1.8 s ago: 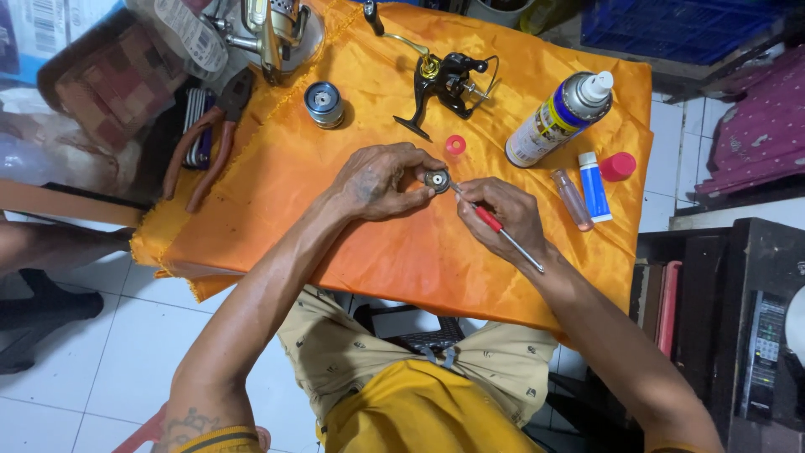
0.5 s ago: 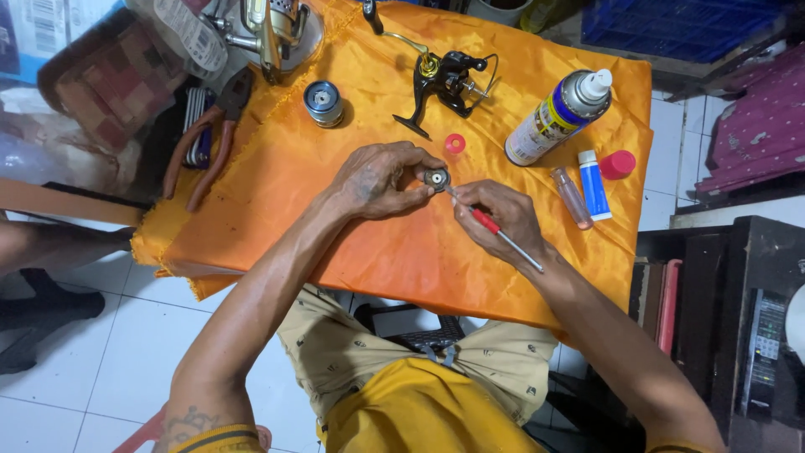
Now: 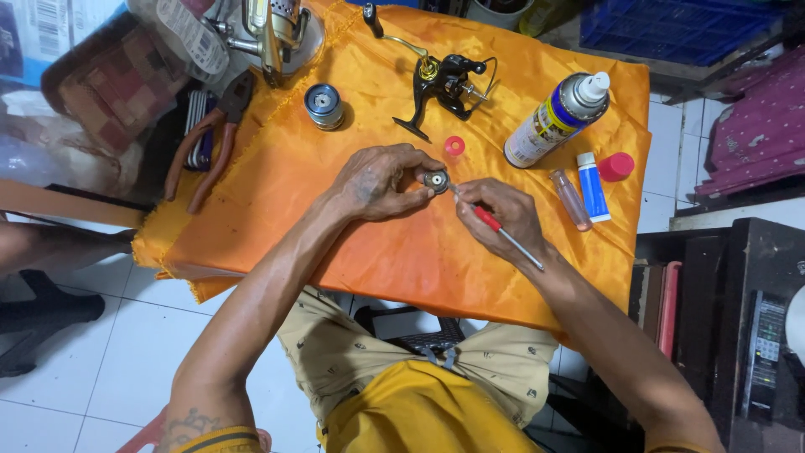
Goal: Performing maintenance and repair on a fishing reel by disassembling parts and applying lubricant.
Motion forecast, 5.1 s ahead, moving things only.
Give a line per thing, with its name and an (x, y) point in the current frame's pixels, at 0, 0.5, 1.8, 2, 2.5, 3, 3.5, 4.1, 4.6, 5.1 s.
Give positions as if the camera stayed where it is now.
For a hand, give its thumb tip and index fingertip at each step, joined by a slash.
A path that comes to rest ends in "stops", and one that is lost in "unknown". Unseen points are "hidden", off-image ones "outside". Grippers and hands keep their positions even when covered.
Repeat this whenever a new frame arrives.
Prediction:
red-handled screwdriver: (491, 221) (488, 225) (490, 223) (491, 221) (489, 222) (490, 223) (490, 224) (489, 219) (493, 219) (509, 204)
left hand: (430, 193)/(439, 167) (428, 192)/(439, 167) (429, 193)/(439, 167) (429, 192)/(438, 167) (429, 193)/(438, 169) (429, 193)/(439, 168) (429, 191)/(439, 165) (430, 190)/(440, 166) (429, 191)/(440, 166) (520, 297)/(529, 270)
right hand: (458, 202)/(463, 202) (454, 205)/(459, 205) (458, 201)/(464, 202) (458, 199)/(465, 200) (455, 201)/(461, 204) (455, 203)/(462, 204) (456, 202)/(463, 205) (456, 198)/(462, 200) (459, 197)/(464, 198) (467, 185)/(479, 183)

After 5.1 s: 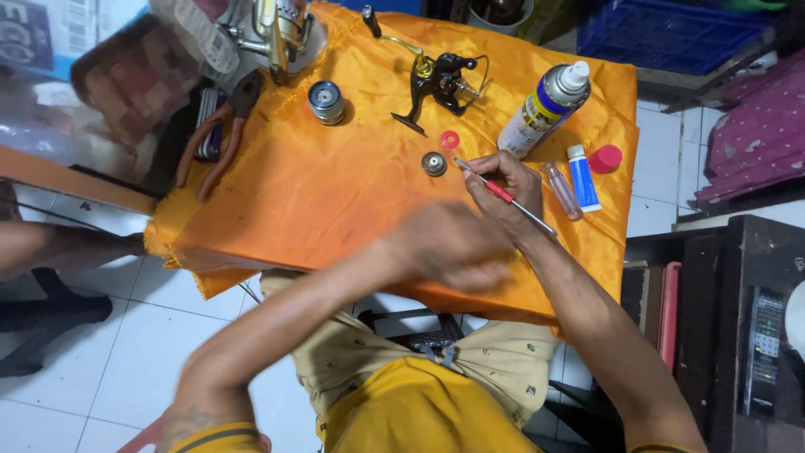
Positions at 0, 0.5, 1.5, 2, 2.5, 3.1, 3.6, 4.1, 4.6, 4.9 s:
red-handled screwdriver: (502, 194) (496, 198) (493, 197) (491, 199) (485, 204) stops
left hand: (509, 275)/(519, 252) (610, 356)/(653, 336) (433, 175)/(445, 146) (432, 173)/(445, 151) (426, 177)/(438, 155) stops
right hand: (461, 176)/(473, 174) (462, 180)/(468, 181) (456, 186)/(463, 180) (456, 187)/(462, 181) (451, 187)/(458, 184) (449, 187)/(455, 185) (454, 180)/(459, 179) (449, 187)/(454, 186) stops

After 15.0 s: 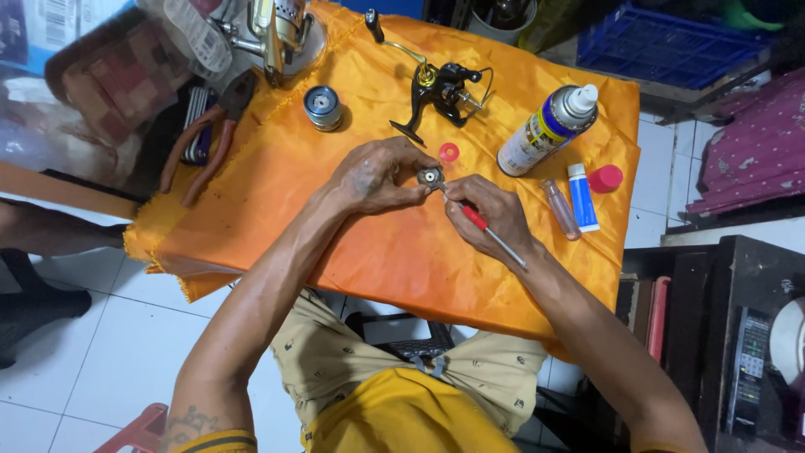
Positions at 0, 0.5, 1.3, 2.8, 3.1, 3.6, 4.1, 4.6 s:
small black and gold reel spool: (430, 177) (430, 179) (419, 153) (397, 169) (413, 186) (407, 206) (396, 227) (406, 217)
red-handled screwdriver: (478, 221) (482, 220) (497, 240) (447, 247) stops
crumpled stained tissue: hidden hidden hidden (406, 209) (411, 205) (420, 198) (407, 213) (425, 206)
left hand: (427, 193)/(433, 165) (427, 192)/(436, 164) (423, 164)/(420, 143) (399, 167)/(399, 166) (423, 191)/(413, 188) (421, 218)/(417, 196) (410, 250)/(417, 232) (397, 218)/(419, 219)
right hand: (446, 200)/(450, 200) (451, 198)/(454, 199) (470, 203)/(462, 201) (464, 212)/(474, 189) (414, 228)/(404, 217) (425, 215)/(421, 202) (414, 227)/(400, 221) (410, 230)/(412, 210)

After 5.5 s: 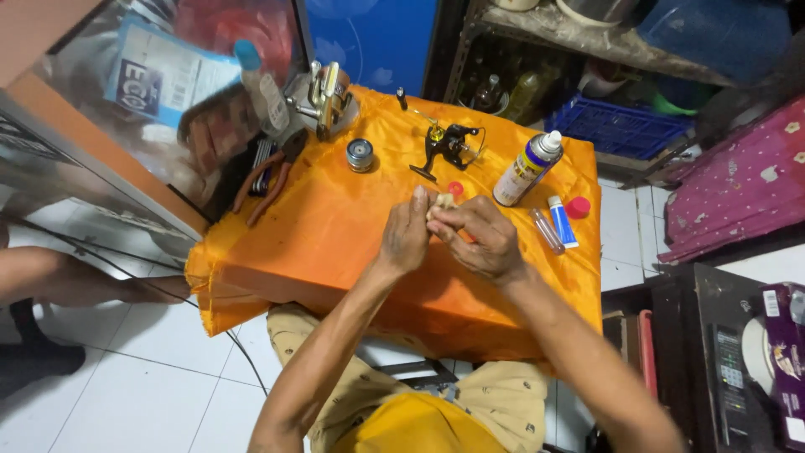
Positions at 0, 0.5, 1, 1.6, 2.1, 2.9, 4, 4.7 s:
small black and gold reel spool: (430, 214) (419, 211) (422, 214) (429, 213) (433, 218) (416, 212) (401, 213) (398, 202)
crumpled stained tissue: (441, 205) (430, 222) (429, 225) (436, 195) (445, 236) (438, 202) (420, 194) (434, 219)
left hand: (420, 189)/(435, 224) (405, 194)/(425, 221) (416, 220)/(426, 210) (428, 216)/(421, 212) (438, 232)/(431, 215) (398, 198)/(419, 205) (386, 197)/(403, 214) (378, 201)/(401, 203)
right hand: (433, 227)/(433, 212) (430, 236)/(427, 211) (430, 209)/(430, 204) (436, 218)/(429, 210) (441, 212)/(438, 214) (430, 219)/(429, 200) (410, 216)/(411, 194) (441, 211)/(444, 200)

